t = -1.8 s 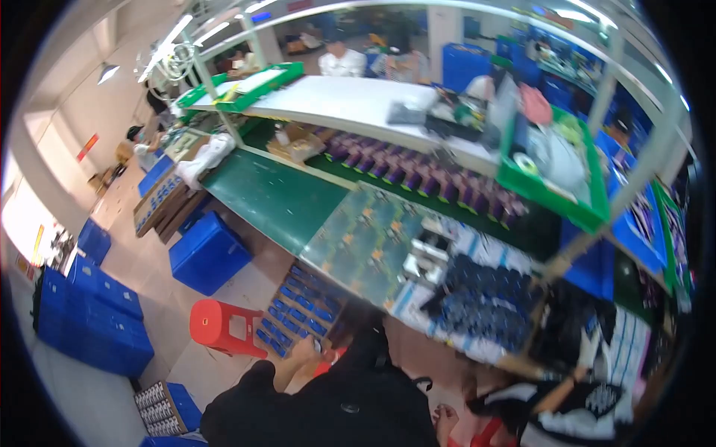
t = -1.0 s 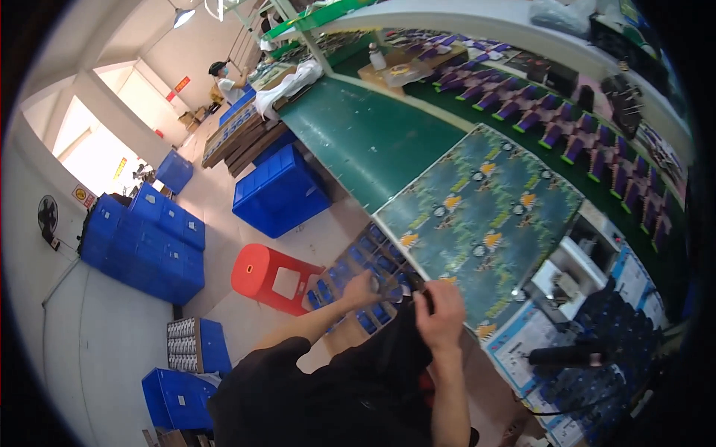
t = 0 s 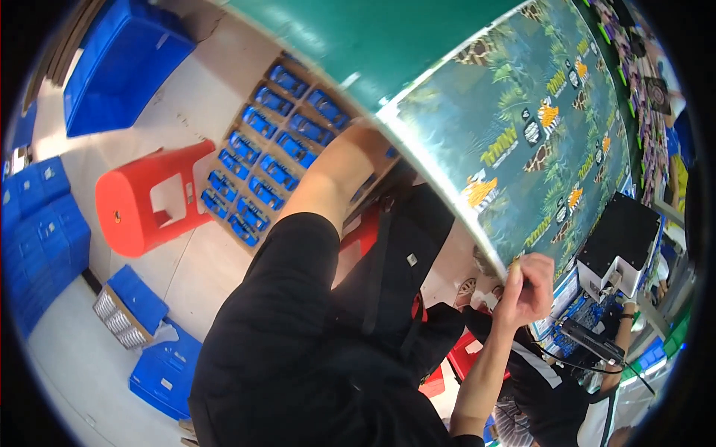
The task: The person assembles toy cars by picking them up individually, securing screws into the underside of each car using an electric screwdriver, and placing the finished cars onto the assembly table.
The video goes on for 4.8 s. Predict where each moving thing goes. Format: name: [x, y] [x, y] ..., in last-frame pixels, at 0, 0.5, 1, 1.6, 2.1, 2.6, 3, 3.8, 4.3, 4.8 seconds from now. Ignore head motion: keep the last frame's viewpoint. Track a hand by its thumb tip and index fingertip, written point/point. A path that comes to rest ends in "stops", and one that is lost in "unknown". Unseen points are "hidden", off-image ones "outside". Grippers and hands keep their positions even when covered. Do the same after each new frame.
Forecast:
black electric screwdriver: [591, 340] [591, 340] [591, 340] [591, 340] [591, 340] [589, 348] [575, 392] [629, 371] [640, 346] [609, 391]
blue toy car: hidden hidden hidden hidden [564, 302] [560, 307] [574, 327] [561, 308] [560, 306] [556, 316]
left hand: [449, 125]/[444, 99] [521, 191]/[525, 171] [448, 183]/[450, 166] [354, 179]/[355, 169] [569, 292]/[570, 280] [569, 295]/[561, 276] [566, 324]/[578, 294] [570, 286]/[568, 274] [569, 286]/[566, 273] [564, 299]/[566, 288]
right hand: [518, 267]/[519, 268] [488, 278]/[507, 272] [486, 276]/[503, 270] [493, 272]/[508, 274] [515, 374]/[520, 376] [590, 338]/[601, 328] [586, 383]/[591, 381] [643, 346]/[642, 344] [654, 320]/[644, 321] [618, 376]/[619, 369]

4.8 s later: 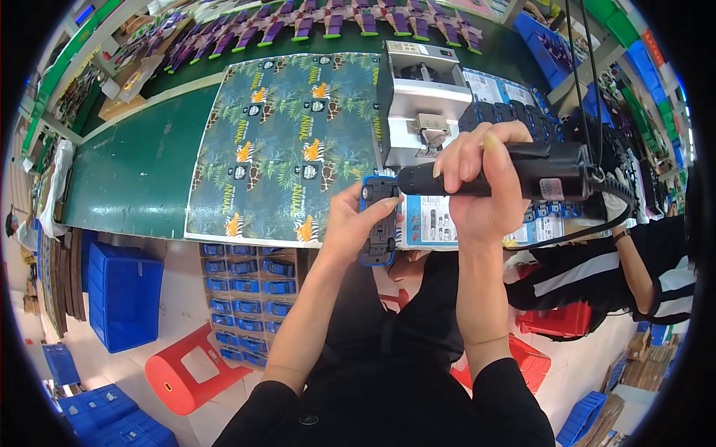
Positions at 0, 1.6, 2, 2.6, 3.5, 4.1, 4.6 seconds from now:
black electric screwdriver: [498, 173] [501, 114] [509, 145] [463, 209] [458, 239] [480, 264] [559, 287]
blue toy car: [379, 221] [359, 204] [361, 204] [360, 210] [298, 224] [172, 179] [82, 150]
left hand: [394, 201]/[395, 192] [368, 207]/[354, 168] [372, 204]/[353, 160] [373, 203]/[353, 163] [384, 156]/[388, 156] [237, 193]/[225, 138] [465, 199]/[451, 180]
right hand: [492, 147]/[488, 143] [465, 82]/[474, 94] [485, 109]/[481, 123] [405, 208]/[419, 203] [542, 231]/[527, 207] [515, 259]/[504, 239] [554, 300]/[552, 276]

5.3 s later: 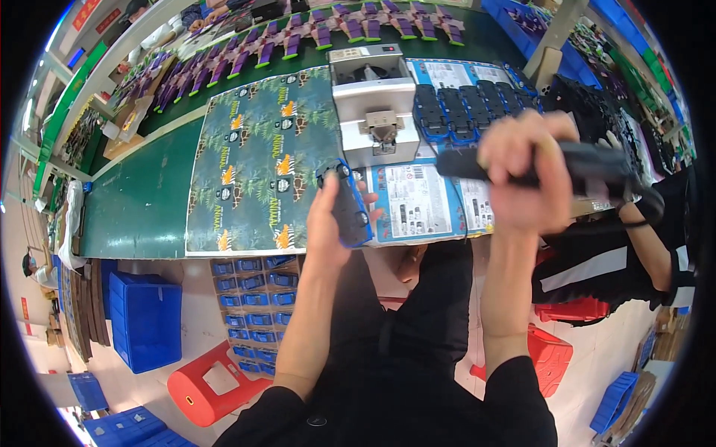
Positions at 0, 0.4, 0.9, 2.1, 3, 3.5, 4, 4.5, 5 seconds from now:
black electric screwdriver: [537, 165] [400, 84] [401, 148] [436, 119] [399, 182] [371, 185] [375, 188] [479, 214] [487, 229]
blue toy car: [348, 206] [328, 206] [333, 219] [294, 207] [288, 208] [274, 208] [269, 208] [222, 203] [104, 203]
left hand: [336, 180]/[350, 180] [328, 185]/[341, 183] [351, 194]/[359, 185] [324, 191]/[320, 178] [341, 203]/[331, 177] [339, 204]/[332, 177] [341, 202]/[334, 177] [330, 209]/[324, 159] [274, 230]/[260, 204]
right hand: [550, 146]/[533, 141] [352, 79]/[372, 79] [401, 115]/[390, 117] [421, 87]/[421, 92] [375, 170]/[380, 174] [329, 204]/[353, 199] [332, 209]/[356, 201] [493, 214]/[485, 196] [493, 235]/[488, 213]

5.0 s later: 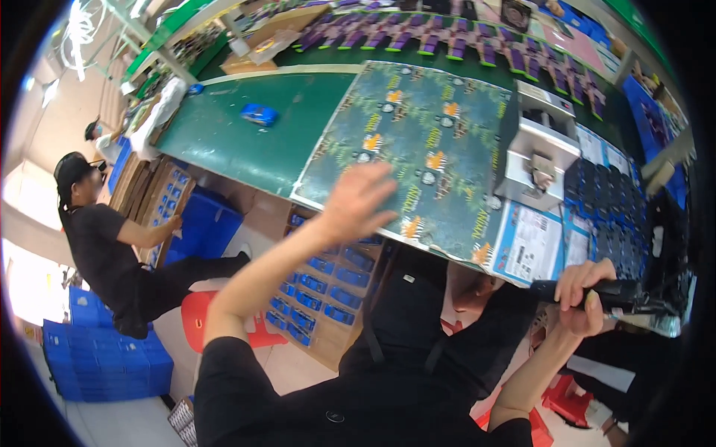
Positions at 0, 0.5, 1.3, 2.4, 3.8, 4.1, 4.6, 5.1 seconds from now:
black electric screwdriver: [587, 293] [612, 356] [607, 194] [560, 204] [572, 139] [562, 234] [538, 248] [538, 247]
blue toy car: hidden [589, 245] [463, 206] [470, 221] [464, 205] stops
left hand: [391, 215]/[392, 186] [591, 240]/[568, 225] [457, 184]/[464, 186] [484, 212]/[485, 201] [458, 210]/[449, 170] [465, 210]/[454, 169] [470, 212]/[462, 170] [468, 210]/[466, 181]
right hand: [591, 300]/[591, 280] [599, 369]/[604, 345] [601, 166]/[601, 167] [555, 179]/[555, 175] [544, 122]/[548, 135] [570, 223]/[558, 215] [489, 240]/[506, 235] [510, 246]/[521, 242]

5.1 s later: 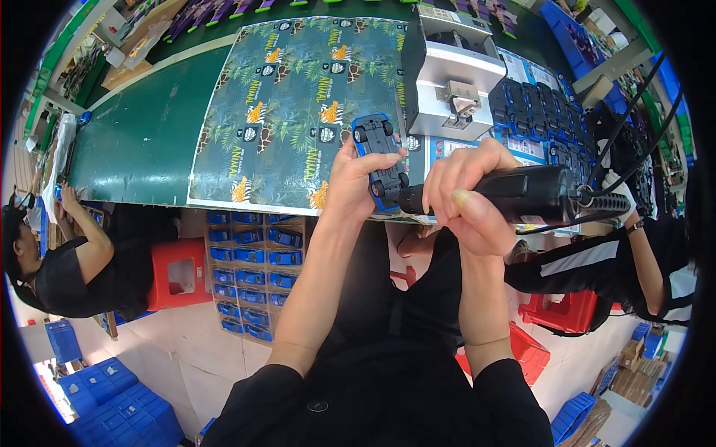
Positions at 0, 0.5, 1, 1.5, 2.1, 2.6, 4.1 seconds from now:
black electric screwdriver: [494, 196] [527, 213] [527, 212] [593, 291] [613, 282] [537, 88] [515, 156]
blue toy car: [380, 163] [352, 138] [95, 98] stops
blue toy car: hidden hidden hidden [561, 175] [502, 181] [392, 173] [406, 184]
left hand: [393, 159]/[384, 128] [403, 178]/[398, 120] [249, 167]/[225, 112] [549, 176]/[531, 148] [516, 182]/[500, 156] [394, 149]/[398, 149] [424, 167]/[423, 155]
right hand: [458, 201]/[469, 191] [544, 220]/[538, 193] [531, 214]/[524, 197] [574, 311]/[575, 283] [612, 302]/[611, 272] [501, 54]/[512, 66] [484, 133]/[493, 132]

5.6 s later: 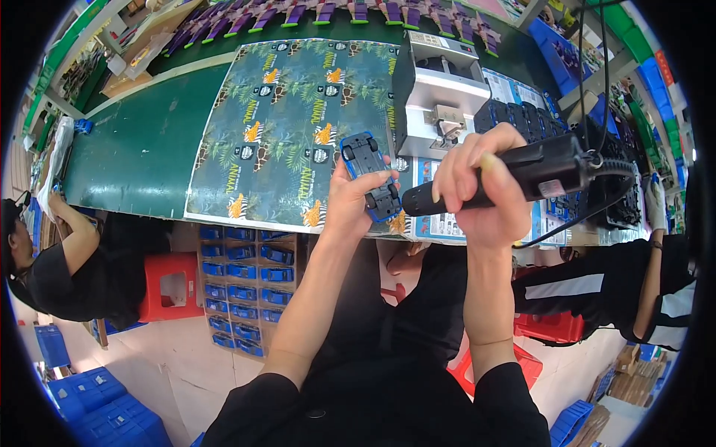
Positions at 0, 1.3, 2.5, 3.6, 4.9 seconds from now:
black electric screwdriver: [498, 179] [471, 216] [589, 314] [511, 101] [472, 181]
blue toy car: [370, 177] [213, 191] [287, 67] [287, 67] hidden
blue toy car: hidden hidden [562, 194] [373, 186] [368, 202]
left hand: [385, 176]/[370, 149] [394, 134]/[388, 133] [559, 192]/[539, 182] [375, 173]/[373, 166] [397, 197]/[392, 177]
right hand: [492, 160]/[479, 162] [519, 214]/[506, 199] [564, 321]/[571, 302] [478, 71]/[491, 81] [448, 159]/[452, 159]

